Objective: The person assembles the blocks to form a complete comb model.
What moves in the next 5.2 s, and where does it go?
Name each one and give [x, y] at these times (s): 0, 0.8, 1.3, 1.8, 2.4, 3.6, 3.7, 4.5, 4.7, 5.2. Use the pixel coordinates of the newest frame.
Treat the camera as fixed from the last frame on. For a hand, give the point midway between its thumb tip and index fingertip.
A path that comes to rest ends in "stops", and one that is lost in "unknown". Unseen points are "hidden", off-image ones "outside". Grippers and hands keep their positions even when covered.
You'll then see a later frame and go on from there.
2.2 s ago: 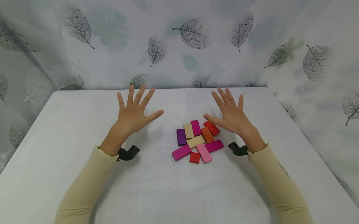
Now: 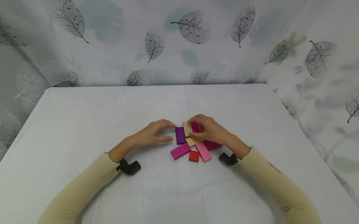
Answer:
natural wood rectangular block: [187, 129] [188, 129] [188, 129] [188, 126] [188, 121] [181, 118] stops
right hand: [191, 130] [189, 132] [188, 131] [188, 129] [188, 124] [182, 122] stops

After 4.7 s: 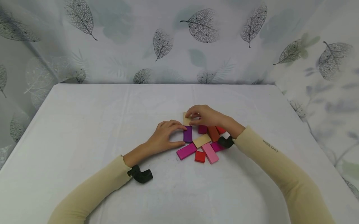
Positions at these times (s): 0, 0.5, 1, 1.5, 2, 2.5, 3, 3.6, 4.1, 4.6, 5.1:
magenta rectangular block: [203, 128] [203, 128] [203, 128] [203, 128] [203, 128] [203, 126] [202, 123] [202, 123] [202, 121] [200, 114] [195, 109]
right hand: [190, 122] [191, 121] [191, 121] [195, 118] [203, 122] [204, 125] [204, 123] [203, 124] [203, 122] [201, 115] [197, 110]

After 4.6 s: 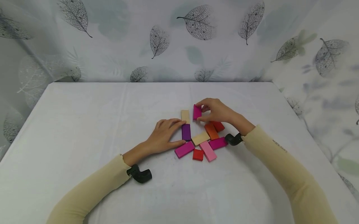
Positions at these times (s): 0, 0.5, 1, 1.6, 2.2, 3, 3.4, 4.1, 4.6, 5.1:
magenta rectangular block: [197, 113] [192, 108] [189, 104] [187, 104] stops
right hand: [199, 113] [195, 109] [191, 105] [188, 104] [187, 105] [187, 106] [187, 107] [188, 111] [190, 114] [193, 120]

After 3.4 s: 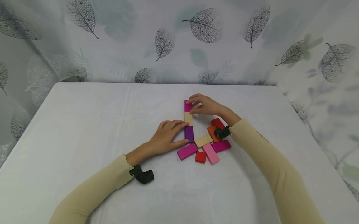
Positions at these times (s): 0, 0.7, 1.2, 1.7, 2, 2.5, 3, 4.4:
right hand: [190, 109] [191, 112] [194, 115] [196, 122] [196, 131] [194, 145] [194, 151] [193, 159]

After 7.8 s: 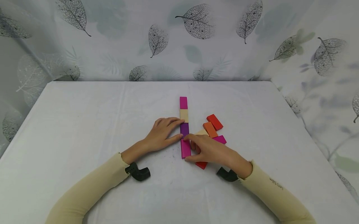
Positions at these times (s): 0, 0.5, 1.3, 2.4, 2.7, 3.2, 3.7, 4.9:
small red square block: [202, 163] [202, 163] [202, 163] [202, 163] [202, 163] [198, 164] [192, 167] [188, 164]
right hand: [187, 152] [187, 151] [190, 154] [205, 166] [204, 165] [198, 167] [194, 170] [191, 168]

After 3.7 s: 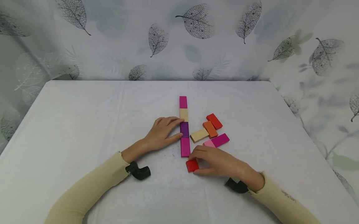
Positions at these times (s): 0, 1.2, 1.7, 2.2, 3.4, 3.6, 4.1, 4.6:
right hand: [194, 169] [191, 167] [190, 166] [191, 165] [199, 151] [201, 146] [200, 139] [198, 139]

